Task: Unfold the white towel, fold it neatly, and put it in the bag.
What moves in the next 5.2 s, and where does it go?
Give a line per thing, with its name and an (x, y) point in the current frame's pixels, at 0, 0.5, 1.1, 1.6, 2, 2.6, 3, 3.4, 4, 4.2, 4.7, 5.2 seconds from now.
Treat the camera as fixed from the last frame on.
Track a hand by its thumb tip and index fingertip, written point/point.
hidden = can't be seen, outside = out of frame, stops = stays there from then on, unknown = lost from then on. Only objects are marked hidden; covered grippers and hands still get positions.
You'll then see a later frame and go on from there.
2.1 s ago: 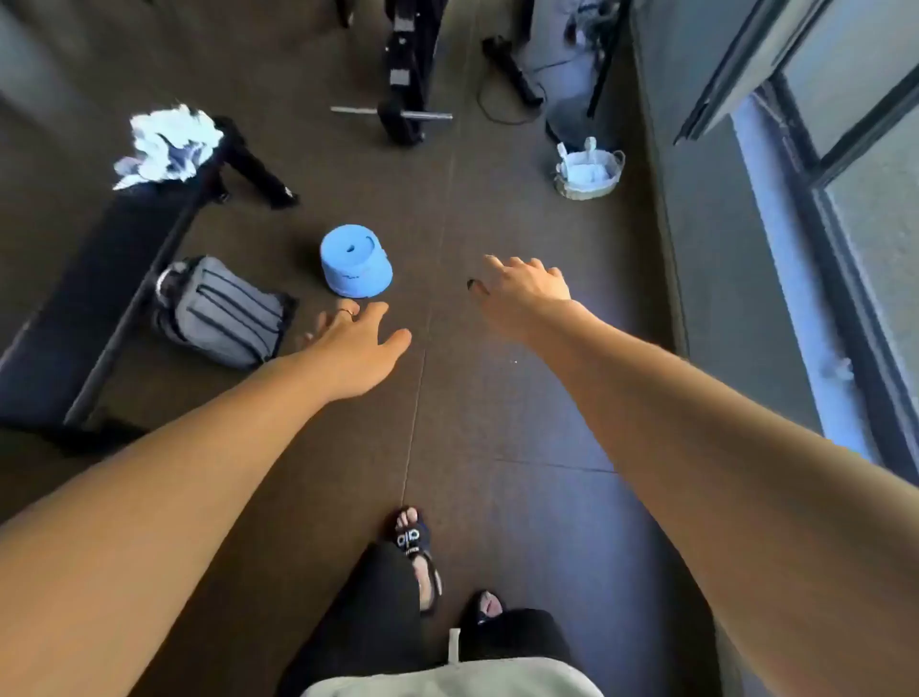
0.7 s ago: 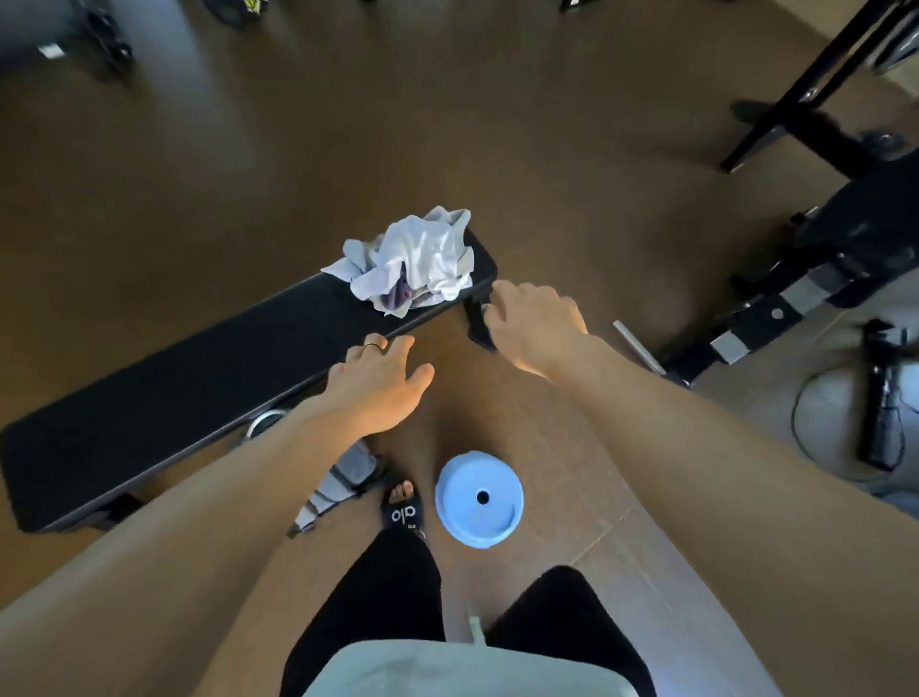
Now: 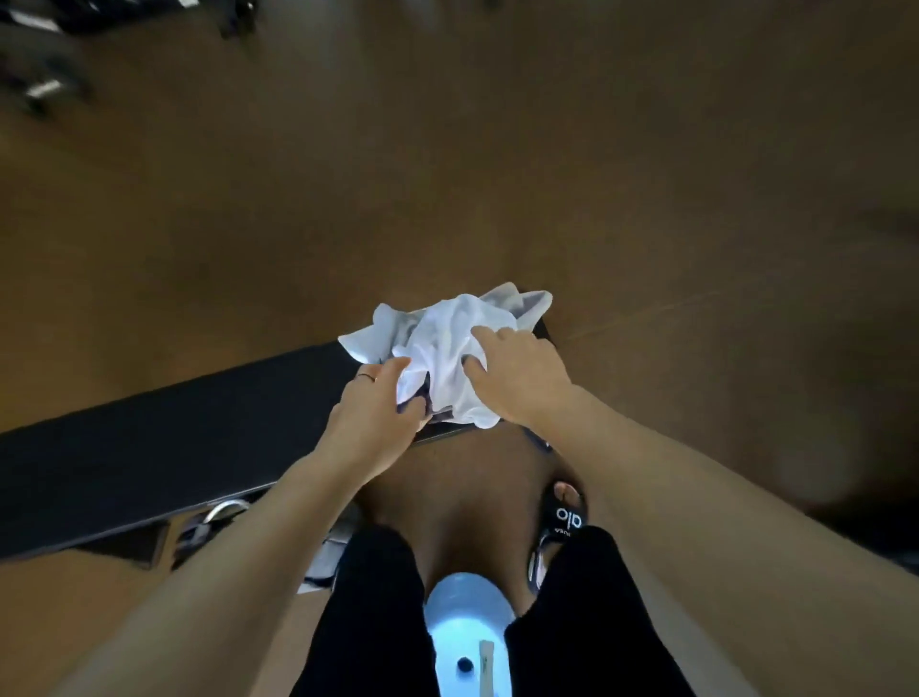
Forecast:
white towel: (452, 345) (466, 331) (441, 351) (388, 381) (346, 396) (194, 389) (240, 435) (234, 436) (274, 447) (288, 442) (270, 431) (265, 426)
left hand: (419, 395)/(407, 358) (448, 369)/(434, 341) (422, 365)/(415, 347) (347, 371)/(342, 383) (327, 420)/(288, 410) (72, 425)/(54, 421) (191, 497)/(179, 472) (186, 511)/(177, 492) (188, 492)/(174, 469) (150, 482)/(140, 468) (127, 492)/(109, 497) (157, 451)/(129, 441)
right hand: (470, 354)/(473, 339) (439, 344)/(440, 331) (452, 331)/(452, 341) (384, 401)/(389, 354) (397, 373)/(383, 350) (258, 330)/(236, 314) (321, 432)/(304, 434) (329, 414)/(307, 404) (333, 463)/(335, 454) (229, 457)/(223, 449) (195, 403)/(190, 385) (173, 416)/(162, 401)

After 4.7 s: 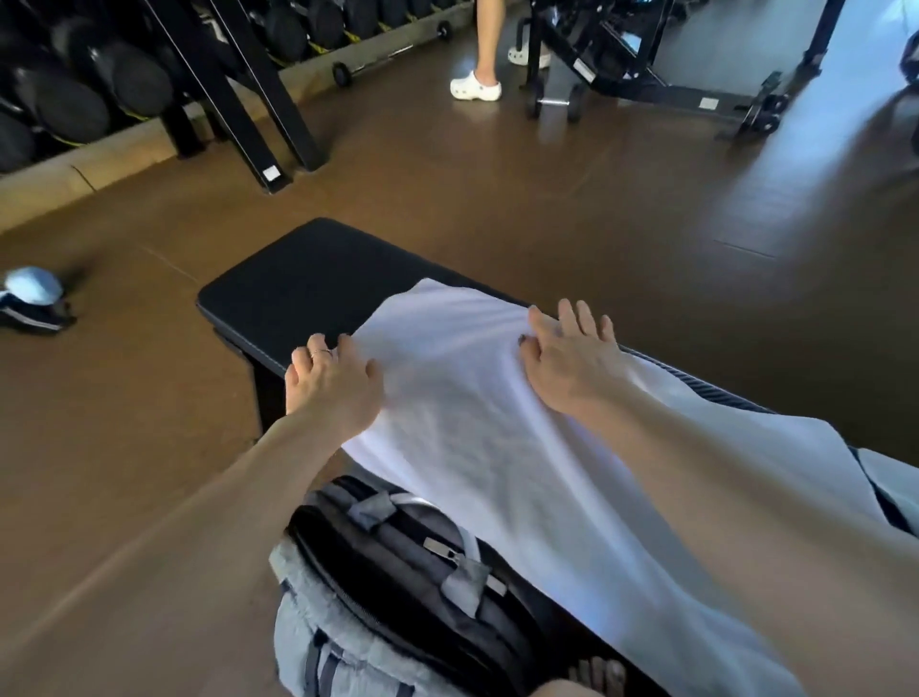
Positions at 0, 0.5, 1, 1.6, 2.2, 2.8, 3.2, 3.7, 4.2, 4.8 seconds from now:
white towel: (567, 467) (566, 451) (562, 448) (573, 461) (563, 444) (530, 430) (529, 424) (533, 428) (540, 438) (526, 433)
left hand: (366, 359)/(343, 347) (438, 349)/(422, 311) (363, 349)/(353, 334) (305, 349)/(295, 330) (497, 377)/(497, 338) (641, 437)/(643, 385) (721, 477)/(715, 408) (743, 522)/(757, 451) (529, 348)/(513, 318) (464, 319)/(462, 289)
right hand: (533, 337)/(538, 315) (496, 327)/(492, 304) (500, 328)/(499, 306) (499, 331)/(496, 309) (687, 415)/(686, 380) (758, 423)/(756, 387) (772, 443)/(756, 407) (809, 444)/(824, 407) (690, 438)/(703, 396) (590, 393)/(609, 354)

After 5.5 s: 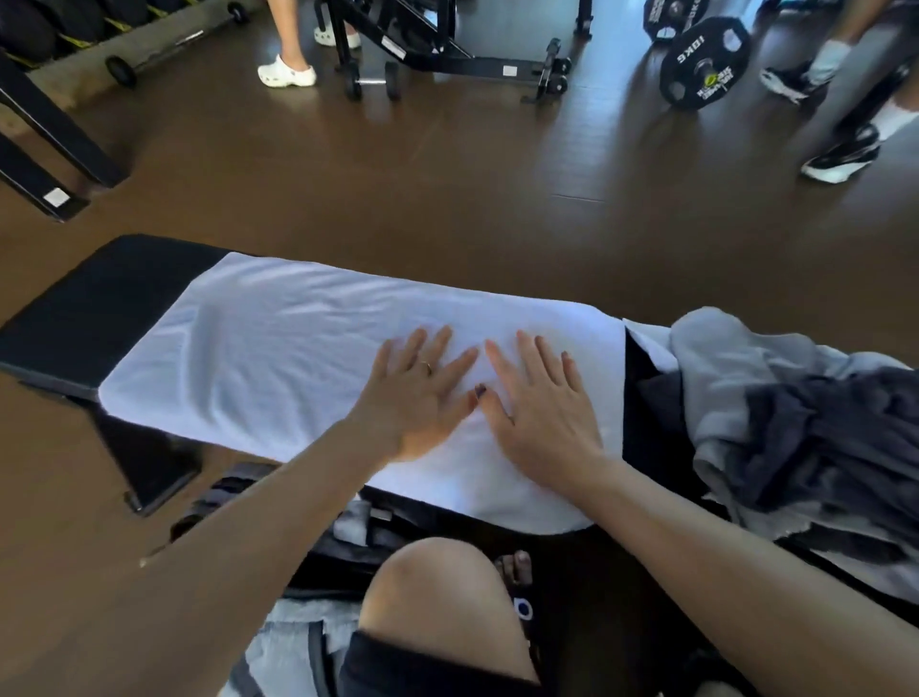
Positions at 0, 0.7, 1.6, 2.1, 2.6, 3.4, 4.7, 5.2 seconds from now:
white towel: (381, 377) (390, 391) (390, 395) (396, 391) (381, 375) (413, 401) (305, 377) (398, 349)
left hand: (474, 385)/(473, 334) (366, 349)/(342, 306) (289, 310)/(270, 282) (312, 278)/(296, 257) (587, 434)/(550, 386) (649, 528)/(633, 517) (157, 388)/(156, 397) (324, 334)/(307, 304)
right hand: (489, 390)/(494, 341) (444, 418)/(444, 362) (395, 325)/(404, 293) (408, 316)/(414, 287) (593, 309)/(599, 327) (646, 309)/(650, 288) (317, 274)/(311, 275) (495, 253)/(508, 236)

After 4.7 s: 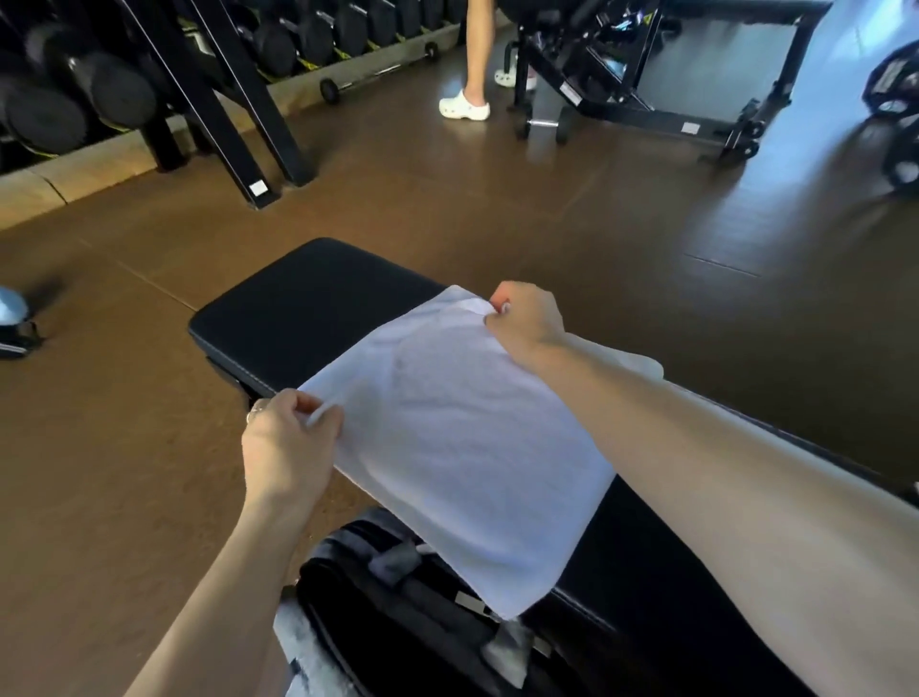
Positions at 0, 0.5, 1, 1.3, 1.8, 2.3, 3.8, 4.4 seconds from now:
white towel: (467, 431) (653, 470) outside outside outside outside outside outside
left hand: (330, 407)/(327, 417) (548, 416)/(533, 374) outside outside outside outside (891, 418)/(772, 393) (706, 323)/(696, 323)
right hand: (501, 319)/(493, 319) (861, 388)/(895, 371) outside outside outside outside outside outside

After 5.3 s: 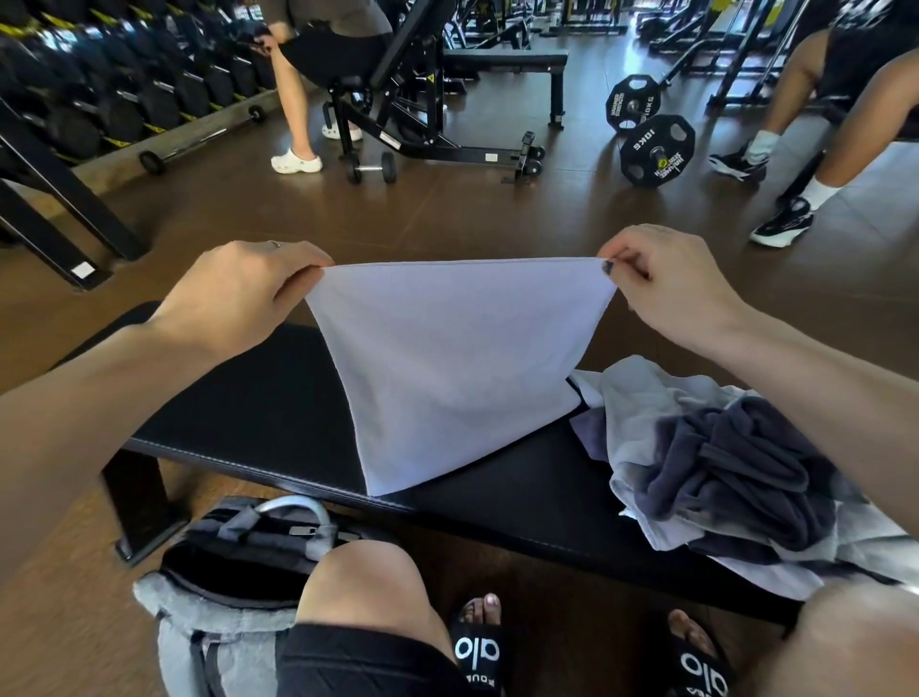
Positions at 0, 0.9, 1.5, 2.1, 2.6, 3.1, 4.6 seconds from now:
white towel: (452, 359) (452, 216) (442, 405) (428, 429) (427, 435) (428, 430) (399, 438)
left hand: (311, 270)/(329, 263) (289, 111)/(292, 102) (308, 448)/(317, 450) (321, 464)/(324, 458) (490, 440)/(469, 380) (525, 463)/(498, 414) (317, 499)/(306, 506)
right hand: (619, 261)/(602, 268) (609, 102)/(593, 108) (545, 485)/(536, 480) (485, 468)/(497, 467) (486, 380)/(496, 350) (519, 347)/(525, 342) (413, 334)/(409, 339)

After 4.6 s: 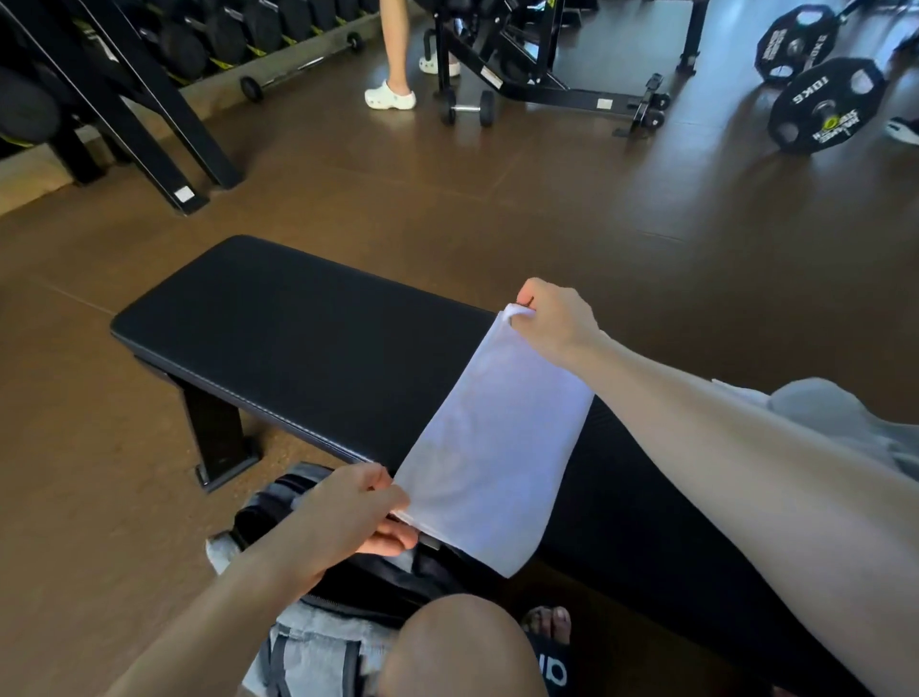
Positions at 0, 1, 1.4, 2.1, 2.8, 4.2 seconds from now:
white towel: (500, 438) (489, 437) (488, 440) (514, 431) (528, 438) (532, 406)
left hand: (402, 498)/(391, 506) (383, 498)/(382, 512) (403, 461)/(377, 464) (429, 473)/(413, 464) (437, 489)/(458, 497) (478, 437)/(476, 410)
right hand: (525, 311)/(520, 316) (508, 306)/(517, 316) (497, 344)/(490, 338) (561, 532)/(540, 483) (571, 558)/(548, 512) (585, 446)/(594, 438)

